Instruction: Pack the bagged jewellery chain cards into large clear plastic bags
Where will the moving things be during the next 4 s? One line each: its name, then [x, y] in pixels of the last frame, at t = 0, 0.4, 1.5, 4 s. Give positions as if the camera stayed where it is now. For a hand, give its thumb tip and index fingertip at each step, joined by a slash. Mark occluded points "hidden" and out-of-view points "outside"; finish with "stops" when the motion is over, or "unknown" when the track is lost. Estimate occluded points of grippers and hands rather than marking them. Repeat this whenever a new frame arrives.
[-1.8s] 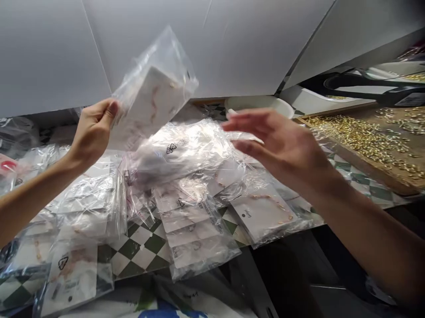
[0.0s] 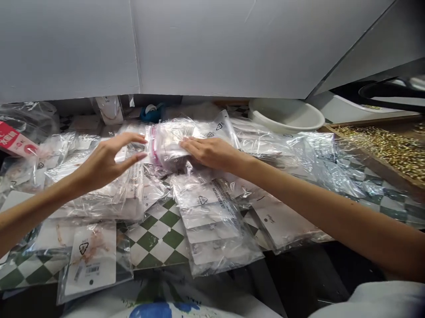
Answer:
bundle of clear bags with pink strips: [189, 143] [188, 138] [185, 122] [193, 143]
left hand: [149, 156]/[149, 145] [150, 130]/[150, 132] [175, 162]/[169, 161] [81, 144]/[59, 143]

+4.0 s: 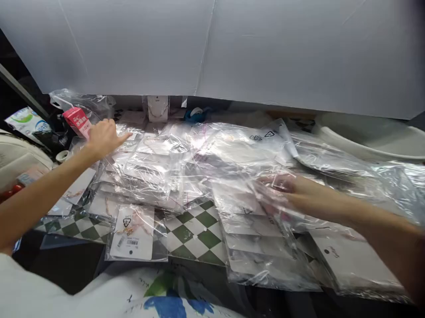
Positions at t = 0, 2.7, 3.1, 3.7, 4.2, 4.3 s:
large clear plastic bag with warning print: [266, 208] [246, 205] [243, 200] [249, 211] stops
bagged white card with gold chain: [157, 108] hidden hidden [181, 150] [242, 163] [245, 164]
left hand: [132, 131]/[114, 128] [172, 117]/[173, 118] unknown
right hand: [250, 187]/[270, 206] [279, 183]/[283, 201] [277, 183]/[282, 201] [238, 158]/[218, 173] [257, 151]/[256, 157] [265, 153]/[263, 157]

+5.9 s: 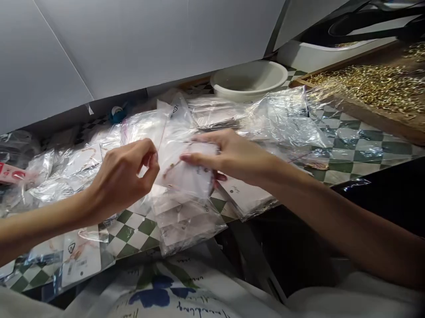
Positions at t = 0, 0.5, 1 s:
large clear plastic bag with warning print: [163, 168] [203, 172] [193, 182]
bagged white card with gold chain: [189, 170] [162, 180] [143, 187]
left hand: [153, 160]/[153, 168] [249, 148]/[272, 154] [139, 157]/[125, 173]
right hand: [173, 163]/[178, 157] [165, 115]/[162, 122] [149, 176]/[151, 170]

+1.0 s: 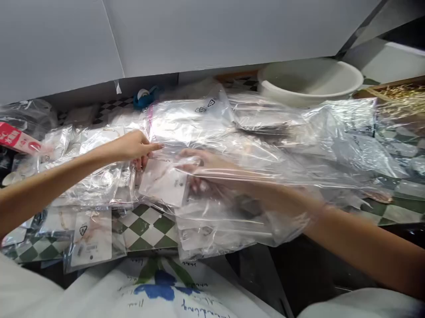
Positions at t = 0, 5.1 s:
large clear plastic bag with warning print: [222, 185] [213, 168]
bagged white card with gold chain: [165, 181] [166, 161]
left hand: [164, 147]/[145, 162] [156, 130]/[155, 101]
right hand: [175, 170]/[174, 164] [185, 162]/[195, 138]

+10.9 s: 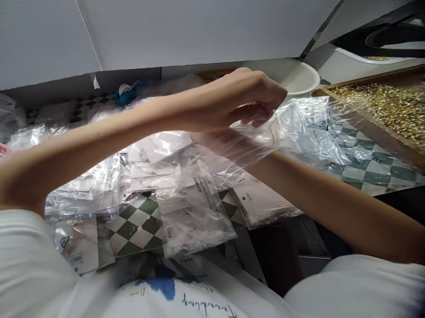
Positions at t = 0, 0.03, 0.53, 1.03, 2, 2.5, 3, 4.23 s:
large clear plastic bag with warning print: [199, 159] [198, 159] [199, 156] [199, 140] [139, 101] [164, 132] [143, 138] [90, 159]
left hand: [268, 114]/[255, 130] [267, 113]/[254, 129] [271, 111]/[261, 131] [169, 179]/[161, 133] [140, 170]/[144, 153] [126, 150]/[135, 137] [102, 151]/[113, 125] outside
right hand: [136, 89]/[136, 116] [129, 86]/[133, 114] [115, 78]/[122, 112] unknown

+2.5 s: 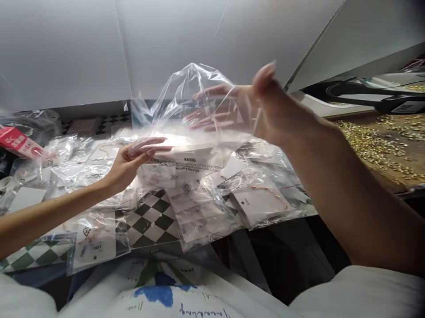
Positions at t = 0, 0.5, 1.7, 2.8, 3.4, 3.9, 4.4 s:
large clear plastic bag with warning print: [189, 137] [174, 141] [147, 147] [160, 137] [192, 140] [190, 148] [189, 146]
left hand: [158, 149]/[166, 141] [148, 145]/[155, 131] [112, 94]/[113, 92] [118, 88]/[112, 85] [158, 147]/[163, 141] [173, 152]/[167, 147] [170, 169]/[166, 168]
right hand: [257, 59]/[199, 93] [186, 92]/[195, 90] [86, 90]/[90, 100] [259, 90]/[245, 89] [225, 135]/[222, 139] [206, 159]/[203, 155] [218, 154]/[208, 155]

